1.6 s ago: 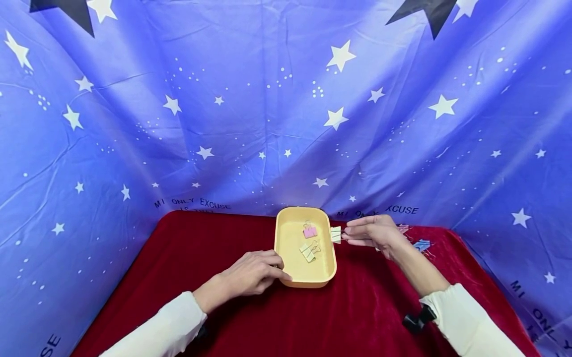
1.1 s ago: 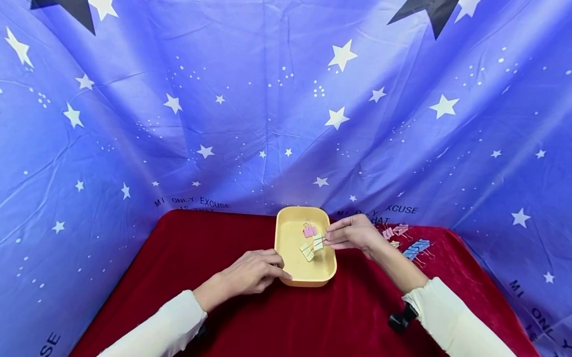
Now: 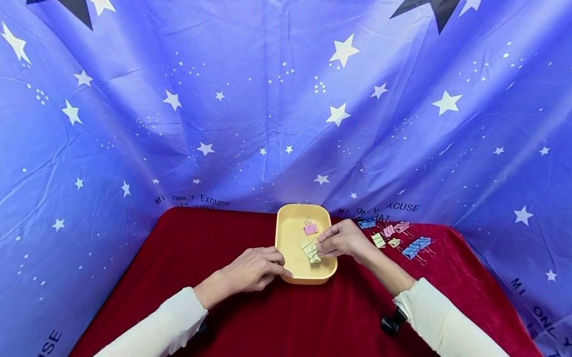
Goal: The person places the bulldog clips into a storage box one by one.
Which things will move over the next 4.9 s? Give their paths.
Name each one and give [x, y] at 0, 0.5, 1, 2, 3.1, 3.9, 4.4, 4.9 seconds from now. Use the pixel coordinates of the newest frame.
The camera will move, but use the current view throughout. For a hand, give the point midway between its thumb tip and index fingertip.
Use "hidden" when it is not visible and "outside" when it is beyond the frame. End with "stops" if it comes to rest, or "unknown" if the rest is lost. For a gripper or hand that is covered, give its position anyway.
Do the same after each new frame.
right hand: [325, 248] [329, 247] [341, 245] [390, 247] [435, 252] [432, 250] unknown

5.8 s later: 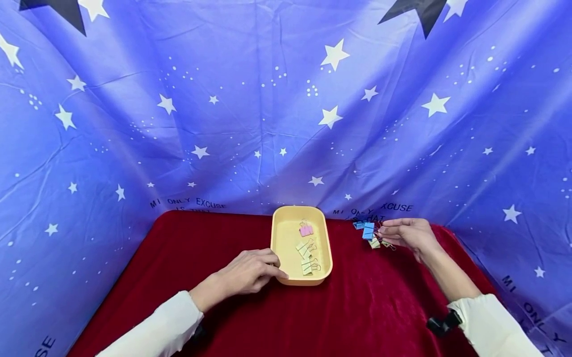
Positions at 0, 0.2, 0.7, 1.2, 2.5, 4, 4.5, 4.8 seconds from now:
blue bulldog clip: [368, 231] [359, 229] [339, 227] [320, 235] [297, 270] stops
right hand: [390, 230] [381, 227] [360, 223] [338, 229] [315, 256] [380, 234] [400, 234] [400, 235]

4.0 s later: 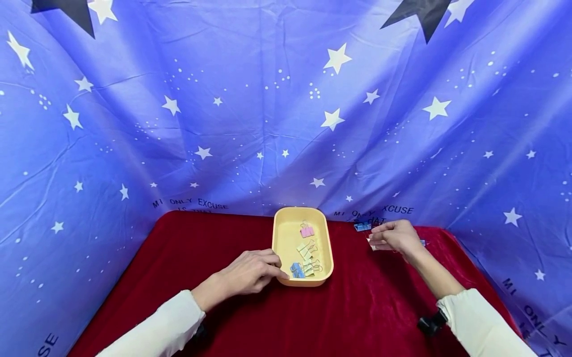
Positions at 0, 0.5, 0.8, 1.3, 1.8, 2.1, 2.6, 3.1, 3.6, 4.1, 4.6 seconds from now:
pale yellow bulldog clip: [373, 244] [373, 244] [373, 244] [373, 244] [373, 244] [373, 244] [373, 243] [369, 244] [369, 243] [364, 239] [352, 231]
right hand: [380, 236] [401, 236] [401, 237] [394, 235] [394, 234] [395, 235] [391, 237] [390, 236] [390, 237] [385, 234] [372, 230]

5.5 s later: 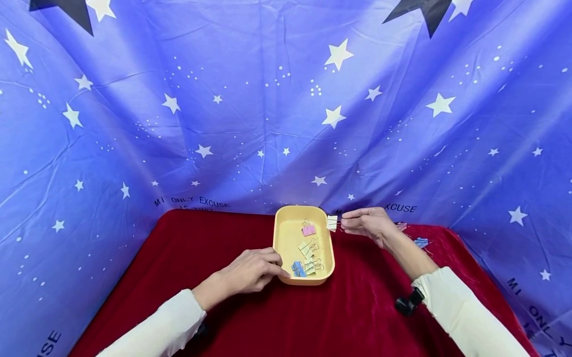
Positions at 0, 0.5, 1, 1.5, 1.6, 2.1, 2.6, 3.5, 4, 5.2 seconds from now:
pale yellow bulldog clip: [332, 223] [316, 227] [300, 238] [296, 253] stops
right hand: [351, 221] [334, 223] [312, 232] [305, 239] [307, 240] [324, 241] [350, 233] [401, 235] [411, 242] unknown

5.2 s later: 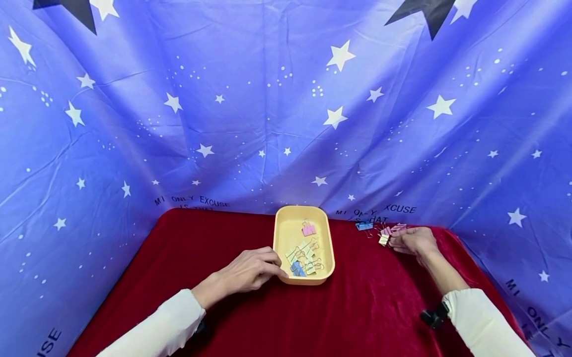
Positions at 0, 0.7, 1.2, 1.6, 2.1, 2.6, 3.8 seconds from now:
small yellow bulldog clip: hidden [361, 232] [336, 232] [322, 242] [318, 259] [312, 274] [312, 274]

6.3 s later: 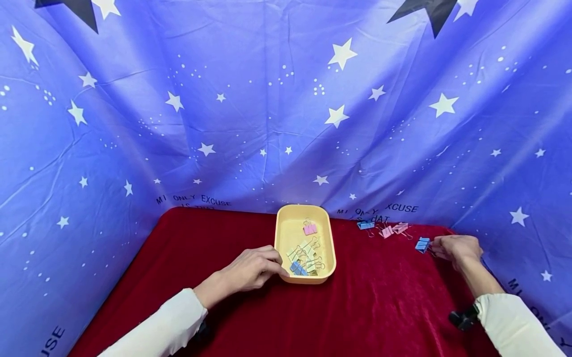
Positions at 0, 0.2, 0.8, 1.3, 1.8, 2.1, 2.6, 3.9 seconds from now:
blue bulldog clip: hidden hidden hidden [403, 224] [381, 220] [369, 221] [340, 222] [310, 225]

